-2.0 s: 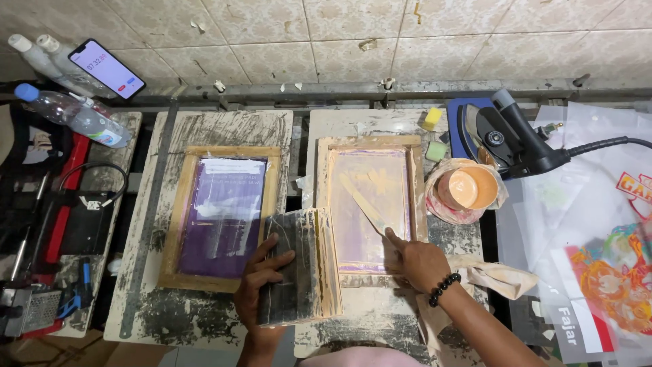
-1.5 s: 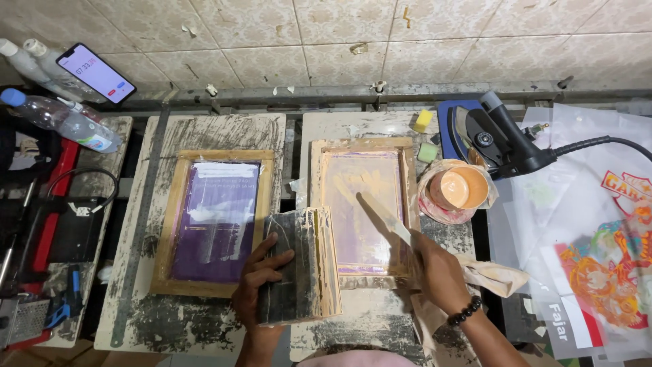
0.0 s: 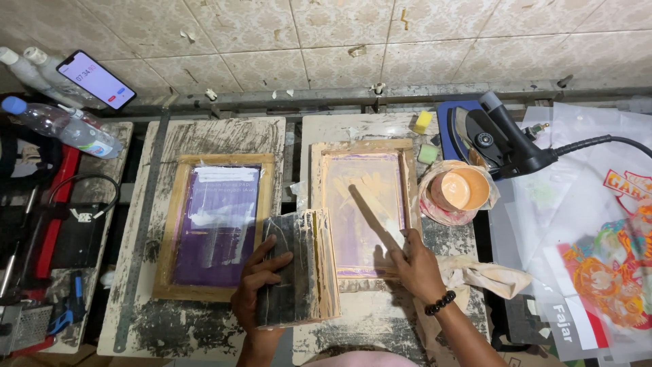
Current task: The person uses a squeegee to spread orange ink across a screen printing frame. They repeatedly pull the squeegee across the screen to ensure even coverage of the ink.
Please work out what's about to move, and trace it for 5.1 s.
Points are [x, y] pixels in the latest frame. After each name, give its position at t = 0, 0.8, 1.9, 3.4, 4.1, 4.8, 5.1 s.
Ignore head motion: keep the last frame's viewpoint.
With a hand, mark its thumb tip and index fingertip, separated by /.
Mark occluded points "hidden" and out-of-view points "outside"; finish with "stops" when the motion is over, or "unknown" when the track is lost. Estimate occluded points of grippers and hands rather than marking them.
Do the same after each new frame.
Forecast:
ink-stained squeegee: [296, 268] [297, 269] [299, 267] [360, 239] [366, 167] [367, 189] [369, 187]
cream plastic spatula: [387, 236] [376, 216] [401, 220] [464, 209] stops
left hand: [284, 284]/[281, 280] [282, 285]/[281, 283] [286, 284]/[284, 280] [350, 240]/[354, 247] [340, 247]/[334, 243] stops
right hand: [393, 249]/[400, 237] [388, 235]/[386, 237] [427, 261]/[425, 250] [367, 296]/[359, 243] [376, 168]/[368, 167] [371, 197]/[364, 184] [376, 184]/[374, 181]

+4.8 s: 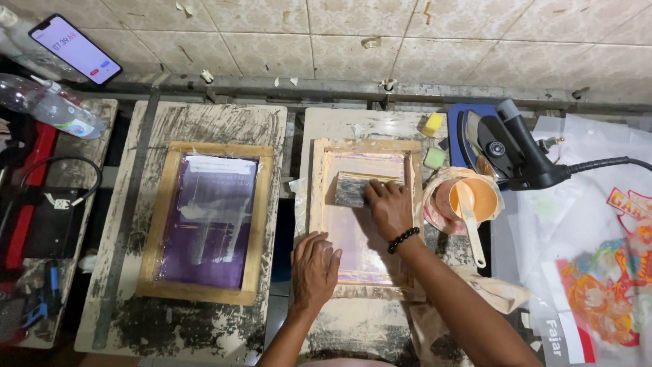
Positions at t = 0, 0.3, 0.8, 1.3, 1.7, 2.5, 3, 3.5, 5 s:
ink-stained squeegee: [369, 191] [372, 190] [368, 211] [372, 185] [368, 218] [367, 181] [365, 195] [367, 170] [365, 219]
right hand: [373, 199]/[367, 185] [380, 188]/[378, 184] [379, 204]/[379, 211] [379, 180]/[378, 183] [378, 217]/[376, 214] [388, 183]/[376, 185] [372, 198]/[366, 194] [381, 170]/[375, 174] [377, 215]/[374, 217]

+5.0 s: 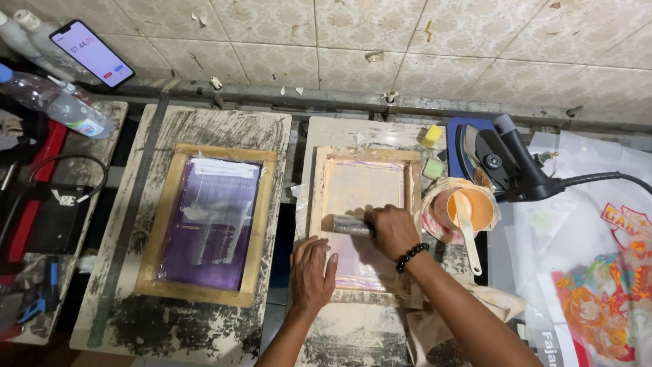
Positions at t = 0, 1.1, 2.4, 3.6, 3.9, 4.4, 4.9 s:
ink-stained squeegee: [364, 226] [363, 224] [362, 211] [366, 222] [362, 186] [363, 211] [361, 190]
right hand: [376, 223]/[373, 225] [372, 220]/[371, 221] [362, 220]/[361, 211] [371, 221]/[362, 217] [371, 181]/[369, 185] [371, 206]/[372, 210] [367, 186]/[363, 188]

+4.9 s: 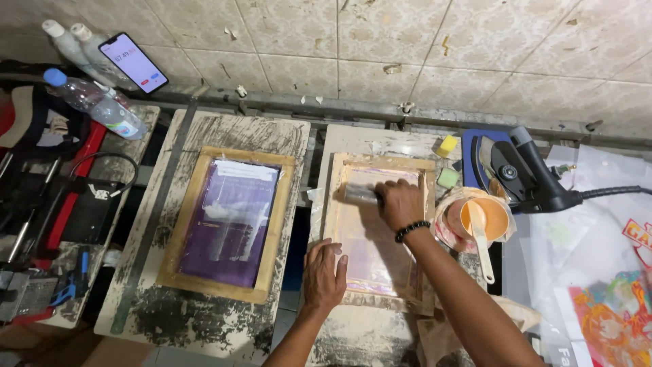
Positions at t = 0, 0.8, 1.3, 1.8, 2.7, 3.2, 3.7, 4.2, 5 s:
ink-stained squeegee: [374, 195] [374, 227] [372, 214] [376, 205] [377, 242] [377, 222] [377, 250] [376, 234] [380, 210]
right hand: [380, 190]/[376, 192] [378, 227]/[372, 221] [380, 209]/[381, 214] [386, 206]/[376, 203] [387, 239]/[390, 243] [391, 217]/[387, 224] [395, 247]/[390, 254] [384, 231]/[382, 237] [385, 204]/[382, 207]

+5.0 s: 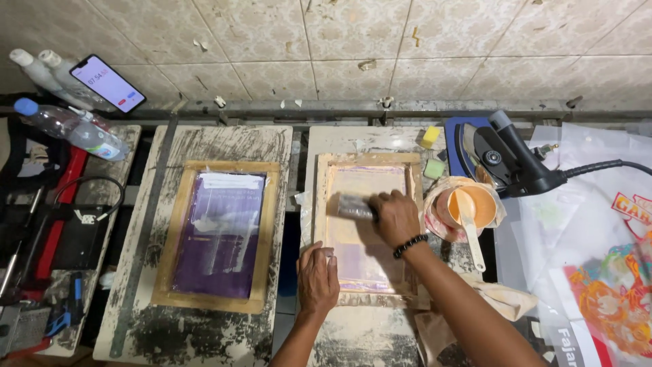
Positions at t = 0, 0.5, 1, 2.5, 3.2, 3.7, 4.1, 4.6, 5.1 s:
ink-stained squeegee: [368, 208] [366, 200] [365, 247] [367, 224] [365, 242] [367, 221] [364, 214] [368, 201] [364, 189]
right hand: [372, 202]/[369, 204] [371, 198]/[365, 195] [379, 247]/[378, 249] [378, 225]/[363, 217] [374, 234]/[375, 240] [371, 214]/[370, 215] [369, 208]/[371, 211] [375, 202]/[367, 200] [373, 191]/[368, 188]

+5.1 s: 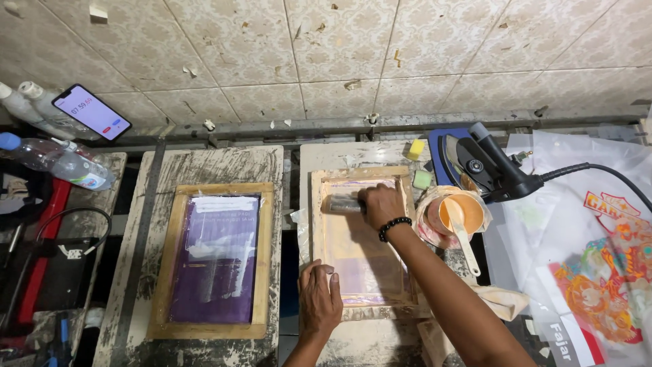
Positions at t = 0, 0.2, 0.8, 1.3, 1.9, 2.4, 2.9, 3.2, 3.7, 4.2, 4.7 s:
ink-stained squeegee: [360, 204] [363, 243] [365, 243] [357, 205] [365, 247] [365, 226] [367, 263] [367, 217] [366, 197] [365, 272] [366, 232]
right hand: [368, 205]/[364, 203] [368, 241]/[363, 236] [375, 237]/[370, 241] [364, 201]/[360, 201] [377, 243]/[373, 247] [374, 220]/[373, 224] [379, 261]/[375, 262] [371, 213]/[365, 210] [374, 196]/[373, 203] [373, 266]/[365, 262] [367, 234]/[363, 226]

